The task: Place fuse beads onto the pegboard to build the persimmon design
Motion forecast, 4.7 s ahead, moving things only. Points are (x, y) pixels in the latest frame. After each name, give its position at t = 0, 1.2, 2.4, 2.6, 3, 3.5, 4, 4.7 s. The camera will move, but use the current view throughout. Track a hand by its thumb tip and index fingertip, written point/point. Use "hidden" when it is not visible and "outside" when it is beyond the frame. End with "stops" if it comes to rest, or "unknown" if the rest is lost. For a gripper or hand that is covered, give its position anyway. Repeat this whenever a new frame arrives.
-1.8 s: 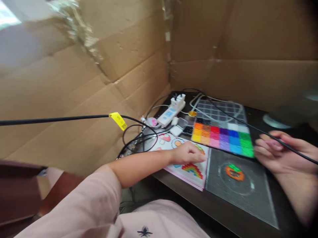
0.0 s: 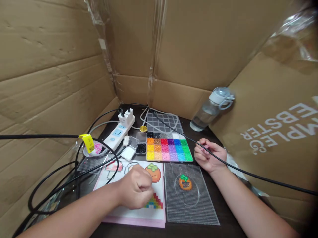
pink tweezers: (205, 149) (163, 134) (162, 136) (162, 136) (162, 136) (162, 135) (192, 144) (201, 182)
left hand: (152, 189)/(137, 188) (166, 211)/(170, 188) (164, 206)/(163, 195) (163, 205)/(162, 194) (163, 205)/(163, 195) (163, 205)/(163, 196) (159, 200)/(163, 197) (162, 197)/(165, 196)
right hand: (206, 142)/(204, 143) (157, 132)/(156, 133) (159, 134)/(155, 138) (159, 134)/(155, 138) (159, 135)/(155, 139) (159, 132)/(158, 134) (190, 143)/(190, 143) (199, 179)/(193, 180)

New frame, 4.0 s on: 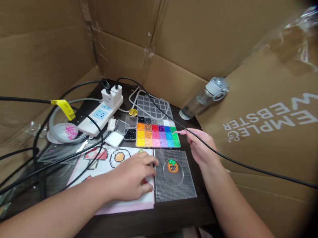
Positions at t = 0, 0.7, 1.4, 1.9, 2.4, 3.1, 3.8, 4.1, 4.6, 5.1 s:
pink tweezers: (185, 132) (188, 167) (187, 167) (187, 167) (188, 167) (187, 167) (187, 144) (162, 126) (156, 125) (156, 125)
left hand: (150, 186)/(154, 183) (152, 183)/(155, 181) (153, 183)/(155, 181) (152, 183)/(155, 181) (152, 183)/(155, 181) (153, 183)/(155, 181) (159, 186)/(159, 174) (158, 176)/(142, 183) stops
right hand: (184, 131)/(182, 131) (187, 164)/(181, 165) (186, 164)/(181, 165) (185, 165)/(180, 166) (185, 164)/(180, 166) (185, 165)/(180, 166) (188, 144)/(183, 144) (162, 123)/(158, 126) (154, 123)/(150, 125) (153, 123)/(150, 125)

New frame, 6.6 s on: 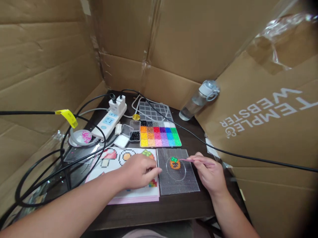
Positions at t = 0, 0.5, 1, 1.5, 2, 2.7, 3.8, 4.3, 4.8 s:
pink tweezers: (191, 160) (191, 157) (190, 158) (190, 159) (192, 158) (189, 161) (187, 156) (178, 138) (181, 133)
left hand: (159, 170)/(147, 178) (160, 169)/(150, 179) (160, 169)/(150, 178) (160, 168)/(150, 179) (161, 169)/(150, 178) (161, 169)/(151, 179) (159, 170)/(153, 177) (159, 173)/(161, 174) (160, 172)/(162, 172)
right hand: (193, 160)/(188, 160) (193, 156)/(188, 156) (191, 156)/(186, 157) (191, 156)/(187, 158) (194, 156)/(188, 157) (186, 160)/(181, 162) (188, 156)/(184, 156) (181, 137)/(177, 138) (184, 130)/(182, 131)

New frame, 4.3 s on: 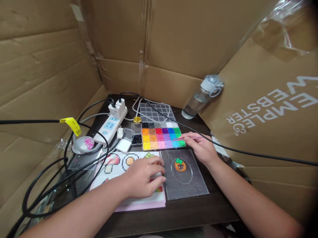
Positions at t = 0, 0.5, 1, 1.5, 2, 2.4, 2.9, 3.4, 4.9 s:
pink tweezers: (182, 139) (185, 133) (185, 133) (184, 135) (186, 133) (166, 124) (157, 126) (156, 127) (187, 136)
left hand: (164, 177)/(165, 177) (165, 176)/(167, 176) (165, 179)/(168, 177) (166, 181)/(168, 179) (165, 182)/(167, 181) stops
right hand: (185, 137)/(181, 138) (187, 130)/(185, 131) (188, 130)/(185, 131) (185, 132)/(182, 133) (187, 131)/(184, 131) (164, 123)/(161, 126) (156, 123)/(153, 126) (154, 123)/(151, 127) (189, 135)/(186, 136)

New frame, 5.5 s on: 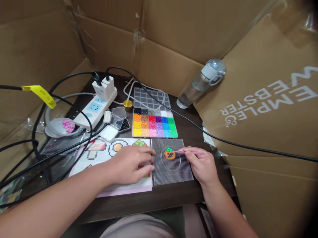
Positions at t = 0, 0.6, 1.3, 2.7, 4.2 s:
pink tweezers: (185, 152) (184, 153) (184, 153) (163, 114) (150, 113)
right hand: (184, 151)/(180, 151) (181, 151)/(177, 152) (181, 151)/(177, 152) (160, 114)/(158, 115) (145, 111)/(143, 113)

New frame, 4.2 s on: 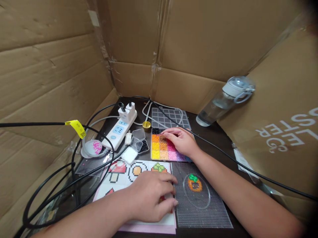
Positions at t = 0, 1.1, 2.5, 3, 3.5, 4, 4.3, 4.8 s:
pink tweezers: (169, 135) (169, 136) (170, 134) (170, 135) (169, 135) (171, 134) (175, 132) (215, 173)
right hand: (164, 132)/(162, 134) (165, 133)/(162, 137) (166, 131)/(163, 135) (166, 131)/(162, 135) (166, 132)/(163, 135) (168, 131)/(165, 135) (173, 130)/(171, 133) (219, 172)/(214, 170)

